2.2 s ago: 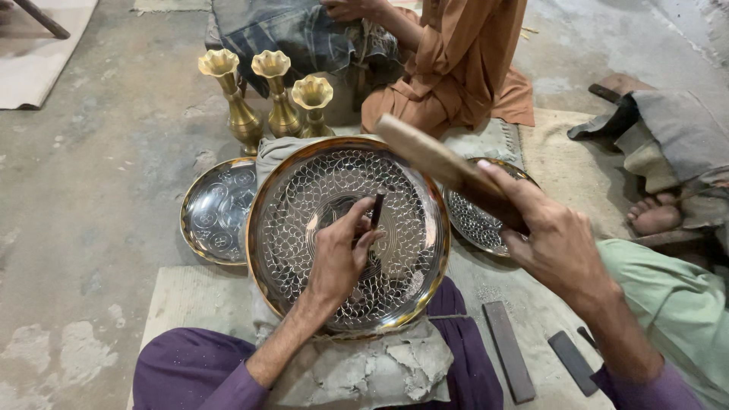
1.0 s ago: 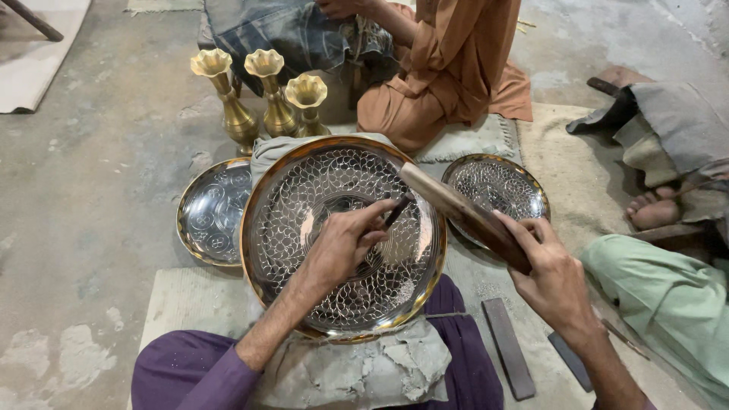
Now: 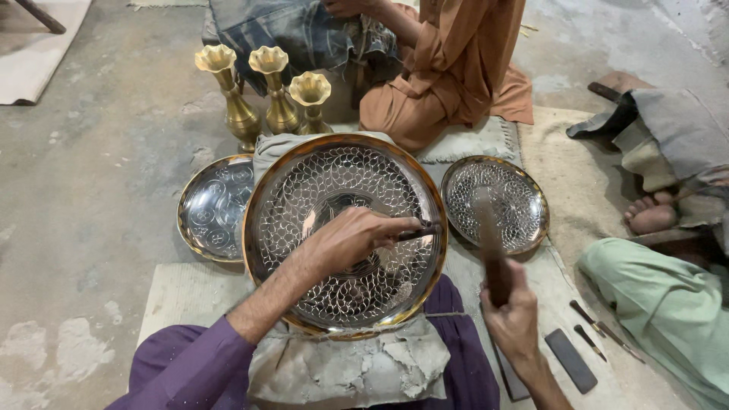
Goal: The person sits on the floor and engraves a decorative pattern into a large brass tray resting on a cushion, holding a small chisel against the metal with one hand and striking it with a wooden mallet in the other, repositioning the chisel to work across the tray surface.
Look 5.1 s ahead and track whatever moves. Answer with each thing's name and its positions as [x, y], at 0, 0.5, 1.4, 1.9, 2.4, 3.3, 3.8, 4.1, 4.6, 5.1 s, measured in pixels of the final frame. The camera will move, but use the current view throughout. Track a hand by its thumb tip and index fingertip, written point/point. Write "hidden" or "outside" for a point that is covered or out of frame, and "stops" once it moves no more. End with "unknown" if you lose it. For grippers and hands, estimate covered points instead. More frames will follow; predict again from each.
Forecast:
wooden mallet stick: [492, 248] [465, 278] [489, 258] [498, 223] [457, 222] [499, 193] [466, 182] [477, 165] [471, 184] [449, 156]
small dark metal chisel: [415, 233] [409, 254] [402, 214] [400, 218] [402, 223] [401, 223] [391, 221] [382, 221] [285, 245] [294, 232]
left hand: [392, 246]/[420, 224] [396, 251]/[422, 247] [391, 236]/[403, 202] [386, 239]/[403, 205] [385, 242]/[405, 208] [385, 243]/[403, 210] [377, 242]/[391, 207] [376, 241]/[381, 207] [301, 255]/[280, 231] [310, 242]/[291, 218]
right hand: [483, 285]/[492, 260] [479, 301]/[489, 287] [477, 304]/[493, 280] [497, 278]/[522, 235] [503, 275]/[493, 226] [486, 250]/[495, 229] [485, 241]/[493, 209] [474, 236]/[478, 212] [459, 239]/[471, 226] [445, 209]/[454, 190]

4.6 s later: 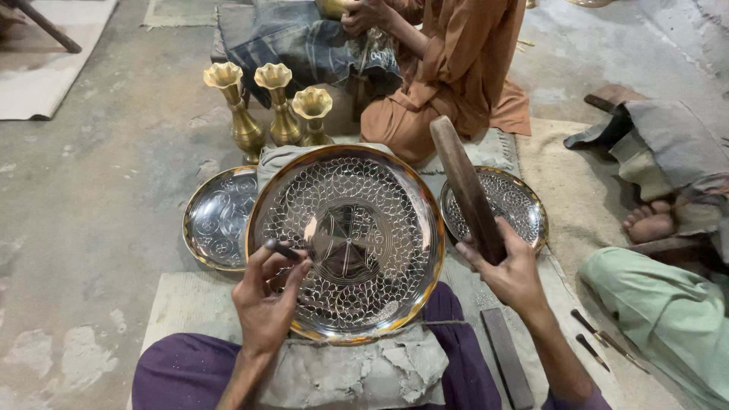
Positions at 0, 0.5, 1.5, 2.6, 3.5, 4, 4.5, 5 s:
wooden mallet stick: [469, 194] [447, 166] [478, 217] [473, 236] [489, 284] [467, 196] [450, 218] [487, 245]
small dark metal chisel: [287, 253] [296, 241] [389, 220] [400, 224] [377, 219] [298, 252] [293, 215] [318, 222]
left hand: [302, 263]/[282, 239] [312, 250]/[293, 226] [379, 241]/[390, 207] [386, 245]/[401, 211] [370, 237]/[384, 209] [309, 262]/[291, 238] [307, 220]/[298, 196] [327, 247]/[311, 204]
right hand: [458, 248]/[470, 234] [444, 218]/[452, 199] [488, 268]/[499, 221] [489, 282]/[497, 232] [487, 323]/[496, 295] [445, 230]/[452, 219] [442, 264]/[455, 245] [462, 279]/[475, 261]

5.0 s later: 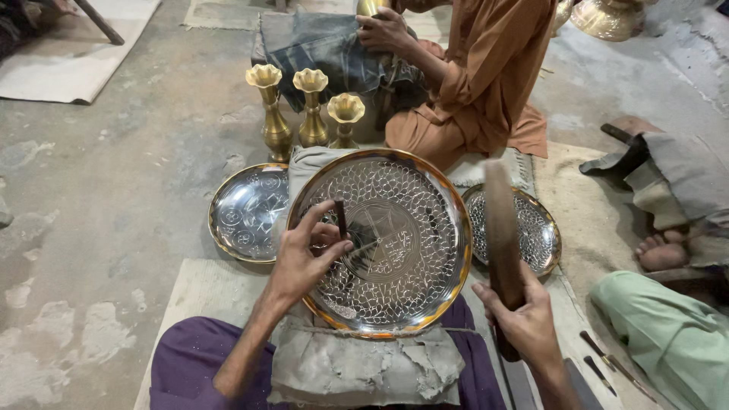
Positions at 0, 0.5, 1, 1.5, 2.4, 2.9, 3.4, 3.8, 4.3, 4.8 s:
wooden mallet stick: [503, 257] [445, 244] [433, 220] [412, 205] [402, 180] [421, 190] [400, 178] [409, 204] [423, 217] [438, 243]
small dark metal chisel: [342, 221] [365, 225] [368, 228] [350, 226] [351, 228] [354, 224] [356, 223] [360, 226] [370, 230] [384, 237]
left hand: [348, 246]/[336, 203] [358, 245]/[364, 210] [360, 247]/[368, 215] [354, 242]/[349, 213] [355, 249]/[346, 217] [359, 244]/[348, 211] [361, 245]/[349, 211] [361, 247]/[355, 213] [364, 248]/[368, 214] [369, 255]/[383, 224]
right hand: [477, 289]/[490, 273] [438, 312]/[443, 283] [479, 265]/[468, 206] [459, 225]/[424, 178] [457, 227]/[423, 160] [463, 223]/[441, 168] [458, 215]/[430, 156] [453, 225]/[425, 180] [470, 252]/[454, 202] [479, 286]/[476, 246]

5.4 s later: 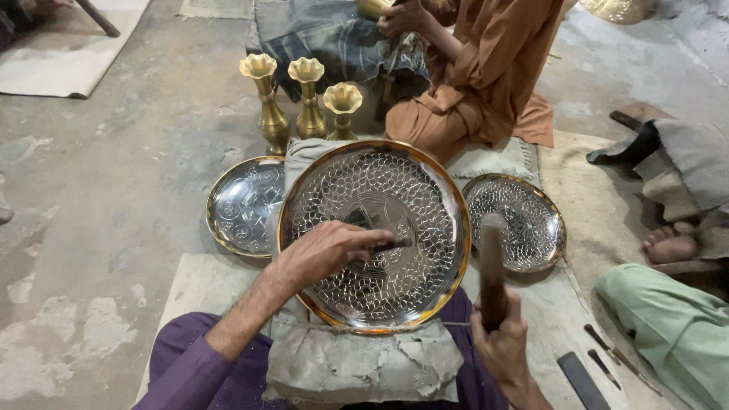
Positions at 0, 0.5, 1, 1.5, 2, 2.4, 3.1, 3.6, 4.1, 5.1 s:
wooden mallet stick: [492, 274] [463, 255] [409, 188] [385, 175] [384, 182] [376, 182] [408, 195] [428, 201] [440, 218] [483, 258]
small dark metal chisel: [391, 245] [352, 218] [343, 220] [343, 221] [339, 225] [341, 228] [345, 231] [358, 223] [376, 226] [389, 235]
left hand: [368, 257]/[393, 236] [356, 236]/[355, 205] [352, 237]/[335, 207] [356, 238]/[337, 208] [354, 239]/[333, 214] [358, 241]/[338, 217] [358, 244]/[331, 208] [362, 241]/[358, 214] [367, 248]/[373, 215] [376, 252]/[395, 218]
right hand: [475, 307]/[494, 286] [485, 303]/[490, 266] [463, 229]/[444, 174] [433, 191]/[397, 148] [419, 191]/[388, 163] [418, 184]/[380, 155] [436, 191]/[391, 170] [443, 220]/[431, 177] [484, 254]/[468, 208] [485, 304]/[505, 267]

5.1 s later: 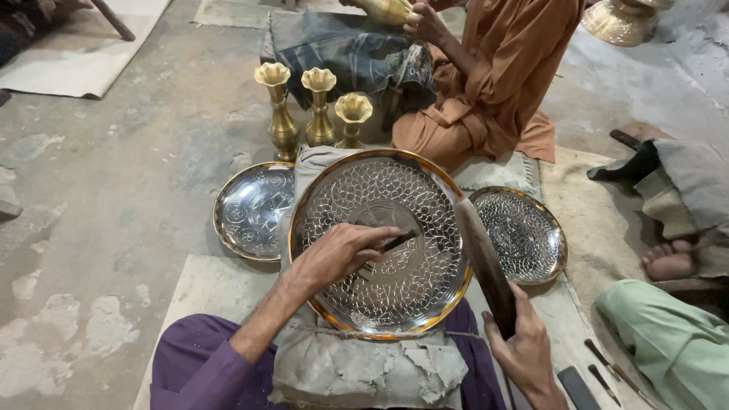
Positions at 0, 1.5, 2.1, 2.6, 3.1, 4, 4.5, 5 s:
wooden mallet stick: [486, 269] [444, 198] [425, 194] [402, 188] [434, 199] [434, 195] [417, 200] [427, 208]
small dark metal chisel: [395, 243] [365, 228] [352, 229] [351, 230] [355, 229] [369, 230] [357, 239] [352, 243]
left hand: [382, 259]/[402, 226] [365, 246]/[365, 217] [365, 246]/[347, 218] [365, 247]/[346, 218] [364, 244]/[348, 216] [371, 251]/[366, 220] [367, 253]/[355, 227] [364, 253]/[348, 228]
right hand: [487, 315]/[508, 278] [475, 218]/[460, 179] [457, 211]/[426, 164] [438, 192]/[398, 161] [460, 207]/[428, 172] [486, 218]/[450, 169] [463, 215]/[417, 168] [447, 206]/[401, 182]

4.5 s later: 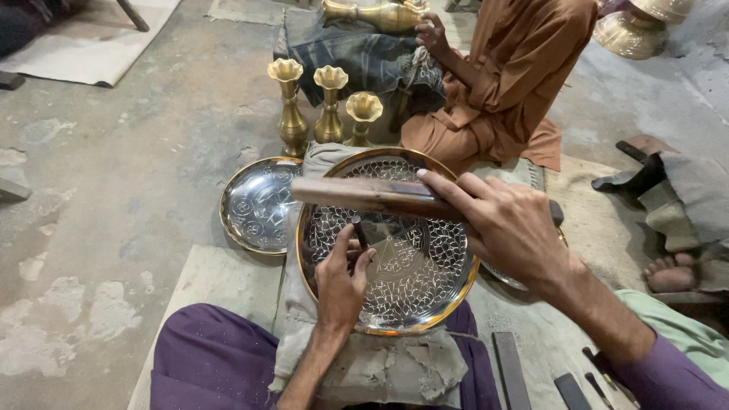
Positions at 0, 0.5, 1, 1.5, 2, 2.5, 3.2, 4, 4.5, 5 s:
wooden mallet stick: [424, 200] [433, 209] [439, 210] [444, 198] [426, 188] [447, 193] [485, 234] [449, 213] [452, 206] [453, 201]
small dark metal chisel: [361, 237] [356, 240] [360, 239] [367, 233] [370, 233] [381, 232] [403, 244] [357, 235] stops
left hand: [370, 251]/[360, 225] [367, 251]/[353, 225] [369, 253]/[357, 227] [376, 249]/[363, 219] [378, 252]/[368, 219] [380, 252]/[379, 221] [389, 260]/[407, 231] [369, 248]/[357, 225] [369, 250]/[356, 234] [373, 250]/[358, 225]
right hand: [468, 217]/[425, 169] [453, 208]/[409, 182] [461, 210]/[425, 185] [466, 223]/[446, 173] [465, 220]/[447, 171] [496, 243]/[477, 185] [496, 276]/[499, 238] [486, 254]/[481, 204] [468, 206]/[421, 180] [461, 203]/[419, 180]

